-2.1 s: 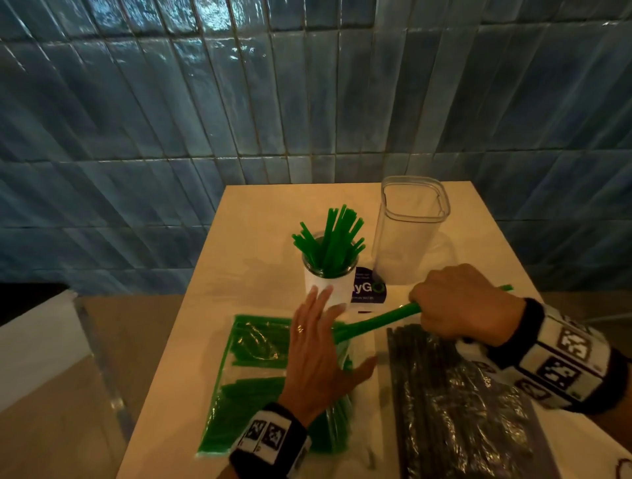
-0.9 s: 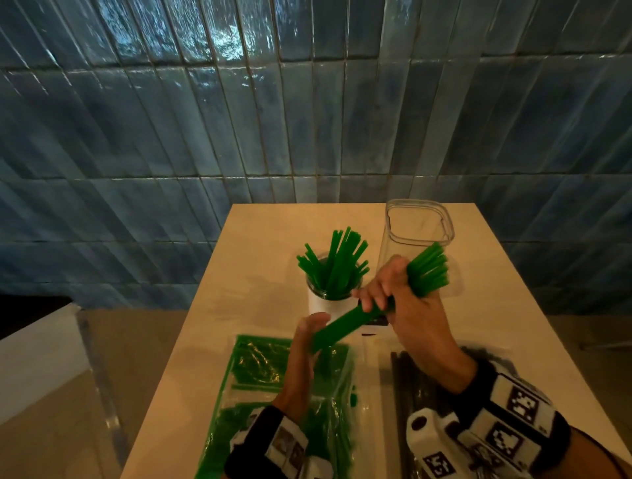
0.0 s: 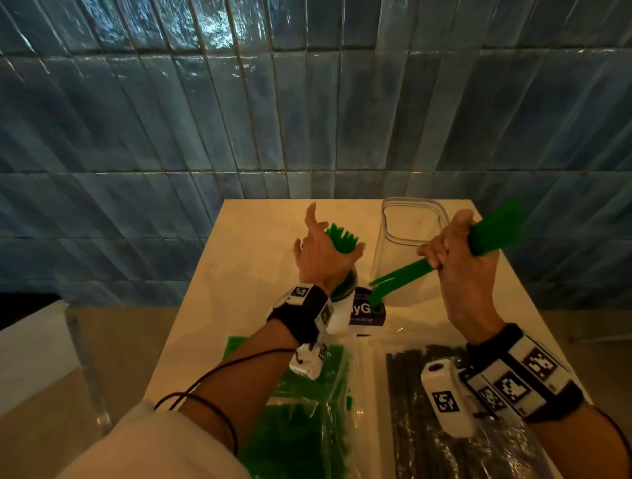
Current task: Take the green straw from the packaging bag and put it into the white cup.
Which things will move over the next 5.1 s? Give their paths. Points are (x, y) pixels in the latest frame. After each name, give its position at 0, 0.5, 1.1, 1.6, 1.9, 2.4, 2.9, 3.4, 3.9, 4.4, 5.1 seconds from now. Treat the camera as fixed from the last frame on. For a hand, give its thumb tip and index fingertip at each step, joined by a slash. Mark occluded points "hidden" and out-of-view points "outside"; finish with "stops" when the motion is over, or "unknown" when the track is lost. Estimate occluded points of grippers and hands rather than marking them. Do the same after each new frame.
bunch of green straws: (444, 257) (357, 228) (318, 247) hidden hidden hidden hidden hidden hidden hidden hidden
bunch of green straws: hidden hidden hidden hidden hidden hidden hidden (364, 392) (399, 352) (350, 306) (454, 244)
clear bag of green straws: (286, 410) (286, 410) (286, 410) (286, 410) (286, 410) (272, 422) (271, 418) (271, 414) (274, 408) stops
left hand: (364, 243)/(312, 206) (325, 240)/(297, 226) (328, 248)/(310, 230) (325, 286)/(269, 250) (360, 402)/(315, 367) (315, 382)/(312, 385) (317, 382)/(314, 385) (322, 379)/(317, 381) (394, 358)/(376, 355) (352, 325)/(347, 355) (339, 244)/(278, 215)
right hand: (467, 212)/(445, 243) (359, 188)/(345, 211) (292, 241)/(302, 203) (333, 243)/(328, 221) (368, 357)/(358, 356) (309, 410)/(300, 389) (318, 404)/(320, 399) (371, 402)/(389, 398) (404, 369)/(411, 346) (370, 262)/(374, 221) (465, 203)/(443, 228)

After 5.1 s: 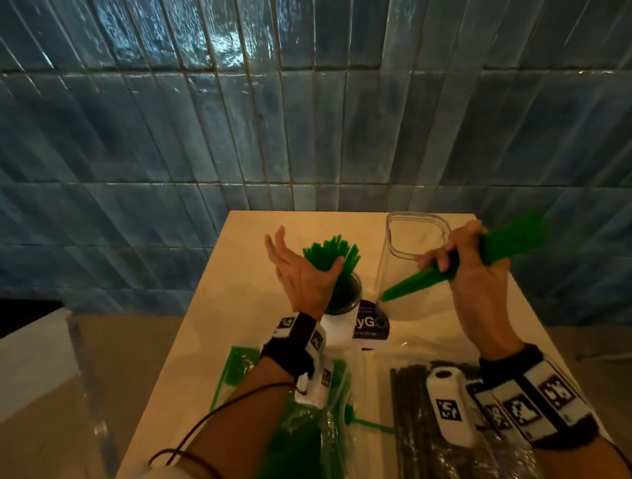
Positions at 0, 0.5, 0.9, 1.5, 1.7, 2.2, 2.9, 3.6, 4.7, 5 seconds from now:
bunch of green straws: (459, 261) (352, 250) (340, 259) hidden hidden hidden hidden hidden hidden hidden
bunch of green straws: hidden hidden hidden hidden hidden hidden hidden (407, 389) (350, 384) (358, 356)
left hand: (343, 257)/(284, 228) (347, 295)/(310, 264) (353, 280)/(301, 244) (341, 267)/(321, 248) (341, 271)/(311, 243) (353, 395)/(327, 391) (333, 391)/(326, 403) (327, 390)/(321, 399) (360, 376)/(351, 378) (367, 355)/(362, 360)
right hand: (469, 221)/(448, 245) (342, 222)/(326, 232) (319, 246)/(345, 217) (332, 237)/(361, 196) (331, 244)/(328, 220) (368, 414)/(358, 410) (312, 420)/(310, 416) (426, 395)/(429, 378) (357, 337)/(323, 345) (335, 345)/(340, 315)

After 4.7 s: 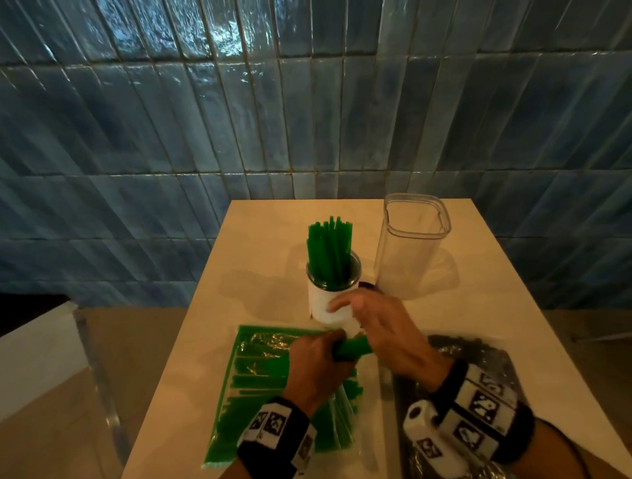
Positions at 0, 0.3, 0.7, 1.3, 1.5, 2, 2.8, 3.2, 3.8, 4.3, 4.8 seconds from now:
bunch of green straws: (352, 348) (358, 323) (387, 274) (388, 191) (365, 203) (343, 237) hidden hidden hidden hidden hidden
left hand: (361, 344)/(353, 348) (367, 323)/(363, 329) (300, 302)/(337, 318) (295, 264)/(294, 256) (345, 262)/(301, 231) (357, 267)/(313, 235) (341, 252)/(330, 240) (328, 247)/(316, 238) (329, 301)/(281, 275) (327, 364)/(323, 385) (322, 364)/(319, 386)
right hand: (357, 297)/(326, 311) (337, 310)/(342, 285) (422, 212)/(400, 242) (383, 158)/(371, 186) (349, 180)/(342, 207) (317, 229)/(349, 199) (304, 234)/(313, 224) (304, 234)/(309, 209) (368, 263)/(367, 251) (333, 393)/(329, 393) (335, 388)/(335, 385)

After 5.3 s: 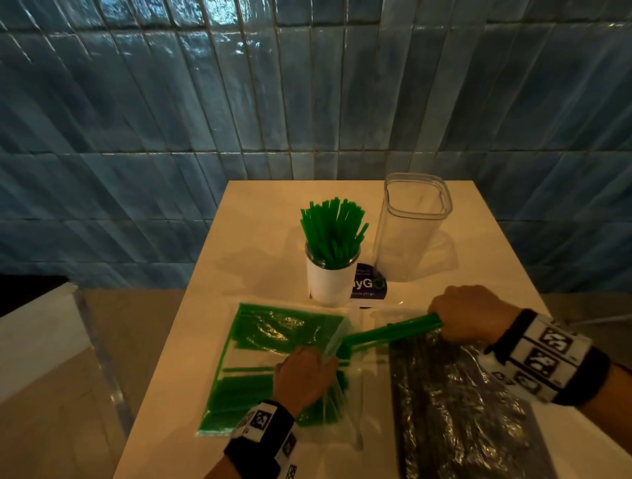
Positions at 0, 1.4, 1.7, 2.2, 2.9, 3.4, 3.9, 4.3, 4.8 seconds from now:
bunch of green straws: (400, 331) (362, 301) (378, 279) (431, 260) (368, 193) (337, 218) hidden hidden hidden
left hand: (337, 353)/(325, 366) (333, 302)/(355, 340) (323, 282)/(355, 297) (373, 225)/(300, 191) (334, 211)/(302, 198) (357, 245)/(317, 214) (327, 232)/(316, 218) (337, 247)/(312, 221) (333, 364)/(324, 371)
right hand: (435, 322)/(427, 311) (384, 218)/(373, 259) (353, 230)/(354, 244) (433, 211)/(413, 246) (369, 147)/(355, 169) (318, 197)/(344, 175) (302, 221)/(318, 187) (317, 232)/(333, 188) (352, 363)/(347, 360)

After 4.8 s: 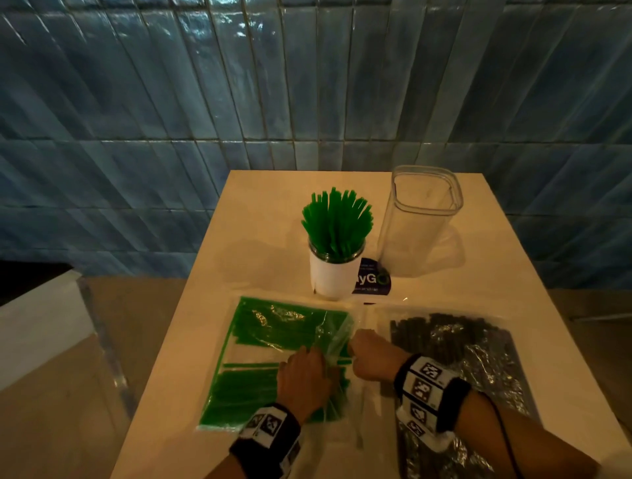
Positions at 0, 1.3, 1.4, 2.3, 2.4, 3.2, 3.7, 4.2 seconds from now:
bunch of green straws: hidden (371, 341) (402, 327) (404, 266) (414, 243) (356, 196) hidden hidden
left hand: (335, 361)/(325, 368) (321, 350)/(316, 347) (332, 357)/(318, 343) (389, 309)/(380, 295) (381, 304)/(350, 267) (362, 254)/(316, 217) (367, 226)/(318, 197) (351, 227)/(328, 209)
right hand: (354, 361)/(349, 357) (402, 342)/(403, 342) (446, 326)/(445, 326) (366, 249)/(359, 286) (404, 206)/(392, 250) (323, 192)/(329, 190) (323, 177)/(358, 141) (304, 205)/(316, 191)

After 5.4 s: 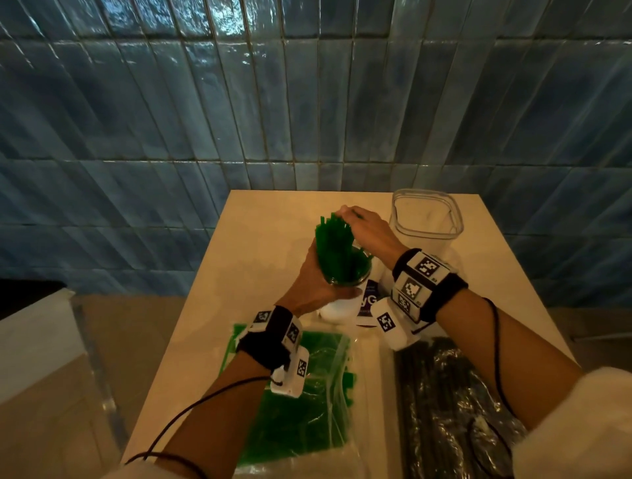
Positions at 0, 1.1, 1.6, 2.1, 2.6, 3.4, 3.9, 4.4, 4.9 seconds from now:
bunch of green straws: hidden hidden hidden hidden hidden (414, 351) (358, 341) (401, 274) (386, 194)
clear bag of green straws: (286, 394) (286, 394) (286, 394) (279, 398) (280, 400) stops
left hand: (361, 285)/(328, 234) (347, 268)/(316, 238) (347, 389)/(311, 357) (317, 364)/(318, 378) (324, 365)/(321, 381) (387, 385)/(349, 323) (356, 358)/(350, 380) (386, 336)/(327, 282) (361, 277)/(314, 236)
right hand: (341, 205)/(333, 215) (312, 265)/(329, 206) (353, 378)/(345, 379) (315, 384)/(314, 356) (319, 379)/(325, 382) (456, 340)/(454, 331) (332, 329)/(340, 328) (397, 230)/(388, 247) (379, 148)/(374, 162)

